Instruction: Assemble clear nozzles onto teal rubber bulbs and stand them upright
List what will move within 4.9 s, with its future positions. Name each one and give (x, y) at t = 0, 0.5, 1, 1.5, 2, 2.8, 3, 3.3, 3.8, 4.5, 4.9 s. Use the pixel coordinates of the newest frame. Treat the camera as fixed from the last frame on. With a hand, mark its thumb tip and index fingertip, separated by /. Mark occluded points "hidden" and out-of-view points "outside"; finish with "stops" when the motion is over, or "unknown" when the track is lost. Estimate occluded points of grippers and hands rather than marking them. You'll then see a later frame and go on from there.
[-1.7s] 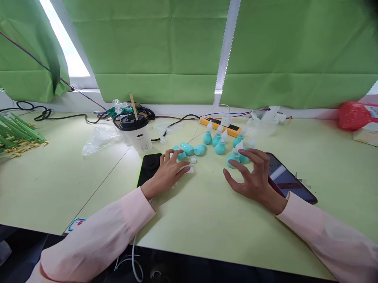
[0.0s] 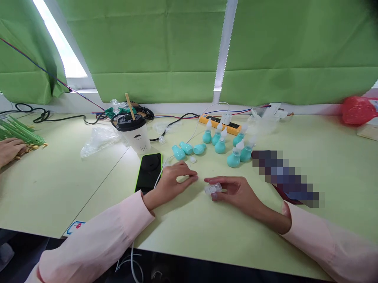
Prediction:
clear plastic nozzle tube: (213, 189) (212, 194) (212, 196) (212, 195) (213, 194) (216, 190) (215, 191) (215, 187) (205, 198) (198, 190) (198, 189)
teal rubber bulb: (200, 149) (200, 149) (200, 149) (200, 149) (200, 149) (200, 149) (200, 149) (200, 149) (200, 149) (199, 150) (204, 164)
left hand: (196, 177)/(198, 176) (208, 192)/(214, 188) (208, 195)/(209, 192) (208, 195)/(212, 196) (207, 197)/(215, 194) (203, 197)/(215, 179) (206, 199)/(219, 184) (207, 201)/(217, 178) (206, 197)/(211, 193) (202, 195)/(204, 191) (202, 194)/(204, 189)
right hand: (212, 198)/(208, 185) (210, 204)/(211, 191) (208, 205)/(209, 195) (208, 201)/(211, 193) (208, 202)/(210, 193) (211, 197)/(216, 189) (211, 196)/(217, 191) (212, 195)/(216, 188) (215, 186)/(207, 181) (201, 157)/(193, 148) (205, 170)/(202, 159)

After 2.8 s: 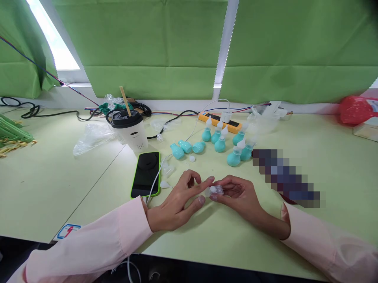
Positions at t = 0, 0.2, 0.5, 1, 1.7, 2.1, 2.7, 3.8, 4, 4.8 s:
clear plastic nozzle tube: (216, 191) (216, 192) (215, 188) (205, 200) (198, 191) (197, 190) (203, 187) (206, 187) (207, 191) (208, 197)
teal rubber bulb: (199, 147) (199, 147) (199, 147) (199, 147) (198, 148) (204, 163) (227, 187) (228, 192) (229, 193) (227, 197)
left hand: (204, 199)/(216, 179) (206, 201)/(220, 184) (208, 202)/(218, 179) (206, 199)/(212, 195) (202, 196)/(204, 192) (202, 195)/(204, 190) (206, 195)/(204, 182) (207, 194)/(203, 186) (208, 197)/(206, 188) (201, 202)/(209, 196)
right hand: (212, 198)/(217, 190) (211, 197)/(217, 192) (212, 196)/(217, 188) (216, 187)/(208, 182) (201, 156)/(192, 147) (205, 170)/(202, 158) (225, 195)/(225, 182) (224, 198)/(226, 190) (222, 198)/(225, 189) (216, 203)/(214, 194)

